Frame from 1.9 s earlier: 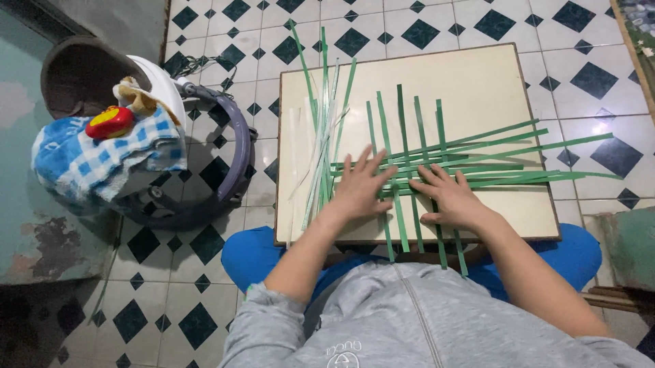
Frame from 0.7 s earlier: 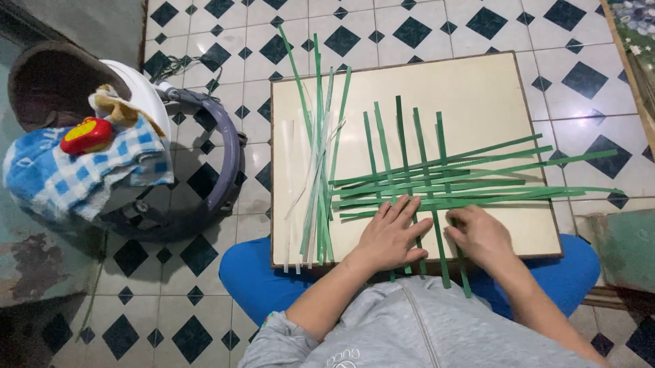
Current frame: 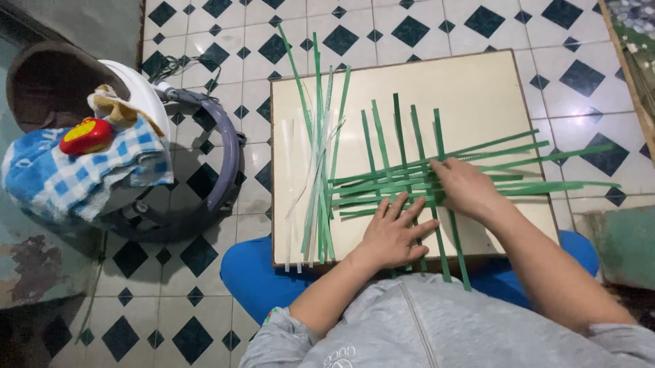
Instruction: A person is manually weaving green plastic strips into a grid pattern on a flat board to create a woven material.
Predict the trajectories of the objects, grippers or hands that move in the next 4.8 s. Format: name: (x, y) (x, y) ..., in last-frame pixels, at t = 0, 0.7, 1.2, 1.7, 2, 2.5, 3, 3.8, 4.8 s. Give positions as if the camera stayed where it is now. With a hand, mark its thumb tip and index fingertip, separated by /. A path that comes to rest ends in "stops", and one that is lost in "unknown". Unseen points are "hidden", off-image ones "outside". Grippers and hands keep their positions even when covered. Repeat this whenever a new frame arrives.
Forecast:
left hand: (429, 249)/(438, 222) (430, 249)/(439, 223) (428, 249)/(437, 223) (367, 221)/(360, 174) (369, 217)/(366, 174) (373, 217)/(367, 179) (375, 221)/(365, 176) (373, 224)/(367, 173) (375, 221)/(378, 184)
right hand: (451, 201)/(432, 163) (440, 213)/(429, 155) (432, 215)/(423, 155) (432, 217)/(422, 157) (434, 216)/(423, 157) (436, 218)/(421, 157) stops

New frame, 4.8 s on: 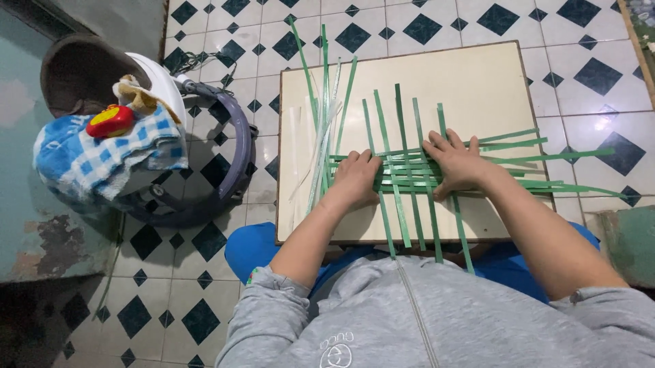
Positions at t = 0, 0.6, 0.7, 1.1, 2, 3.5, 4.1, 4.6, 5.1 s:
left hand: (374, 201)/(378, 166) (368, 189)/(371, 165) (358, 201)/(364, 173) (367, 201)/(380, 147) (376, 211)/(394, 155) (384, 222)/(397, 170) stops
right hand: (438, 201)/(424, 143) (438, 199)/(424, 143) (439, 199)/(423, 144) (438, 200)/(423, 144) (440, 201)/(424, 146) (390, 265)/(379, 216) (460, 206)/(467, 197) (453, 213)/(460, 199) (450, 214)/(455, 199)

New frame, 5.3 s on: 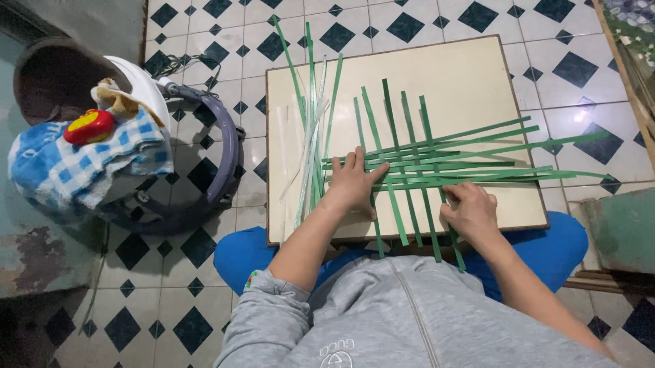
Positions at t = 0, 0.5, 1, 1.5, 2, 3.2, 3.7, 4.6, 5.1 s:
left hand: (374, 221)/(388, 164) (370, 213)/(383, 155) (376, 216)/(383, 153) (373, 213)/(373, 164) (377, 208)/(388, 188) (384, 147)/(360, 141) (408, 169)/(374, 142) (381, 186)/(372, 148) (360, 194)/(385, 161)

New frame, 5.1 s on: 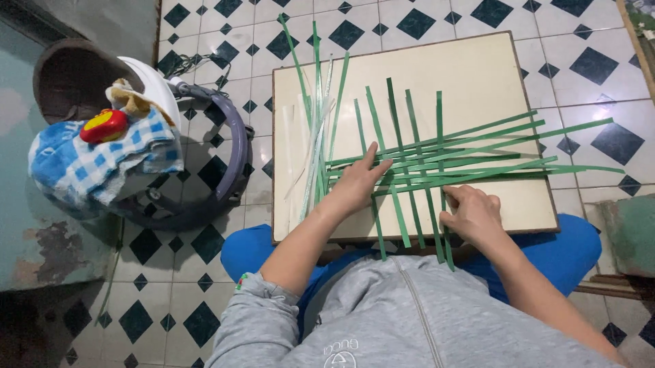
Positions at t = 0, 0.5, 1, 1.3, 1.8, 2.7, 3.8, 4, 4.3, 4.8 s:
left hand: (362, 196)/(388, 164) (368, 201)/(378, 144) (373, 195)/(398, 149) (388, 188)/(415, 168) (409, 199)/(443, 199) (401, 208)/(439, 200) (442, 216)/(429, 178) (443, 214)/(431, 177) (447, 211)/(440, 177) (446, 208)/(436, 175)
right hand: (437, 214)/(448, 192) (438, 214)/(447, 193) (440, 213)/(449, 191) (439, 212)/(449, 191) (443, 211)/(453, 195) (448, 218)/(431, 169) (450, 219)/(433, 168) (449, 220)/(432, 169) (458, 206)/(450, 160) (448, 217)/(446, 174)

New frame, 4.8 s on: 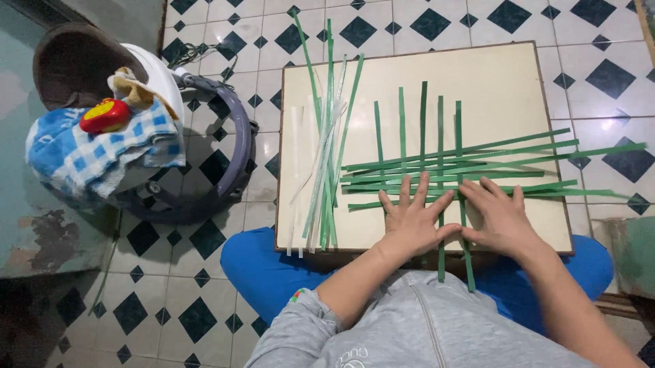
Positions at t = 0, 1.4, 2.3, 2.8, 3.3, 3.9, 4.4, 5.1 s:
long green plastic strip: hidden hidden (329, 159) (315, 163) (414, 181) (521, 201) (527, 205) (486, 197)
left hand: (461, 225)/(452, 189) (455, 230)/(443, 204) (445, 232)/(430, 208) (454, 227)/(439, 200) (457, 228)/(445, 193) (458, 241)/(446, 202) (454, 221)/(439, 180) (448, 209)/(439, 178)
right hand: (459, 231)/(459, 187) (426, 198)/(430, 160) (316, 189)/(317, 189) (293, 207)/(303, 205) unknown

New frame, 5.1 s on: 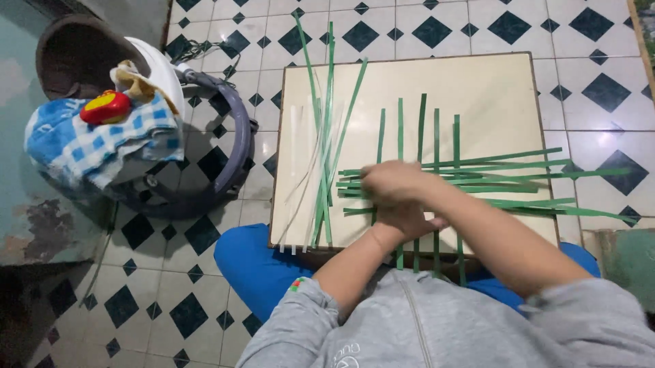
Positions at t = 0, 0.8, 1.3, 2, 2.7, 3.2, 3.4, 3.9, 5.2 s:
long green plastic strip: (486, 202) hidden hidden (573, 183) (573, 203) (553, 211) (553, 211) (535, 207) (503, 189)
left hand: (448, 213)/(439, 182) (501, 220)/(493, 187) (485, 226)/(477, 190) (465, 225)/(453, 181) (463, 226)/(451, 182) (462, 227)/(451, 181) (462, 227)/(451, 181) (462, 237)/(449, 185) (463, 231)/(449, 186)
right hand: (377, 199)/(372, 196) (404, 210)/(400, 179) (431, 187)/(417, 171) (480, 200)/(477, 172) (480, 219)/(493, 212) (477, 218)/(490, 216) (479, 223)/(487, 212) (455, 227)/(460, 219) (485, 195)/(484, 165)

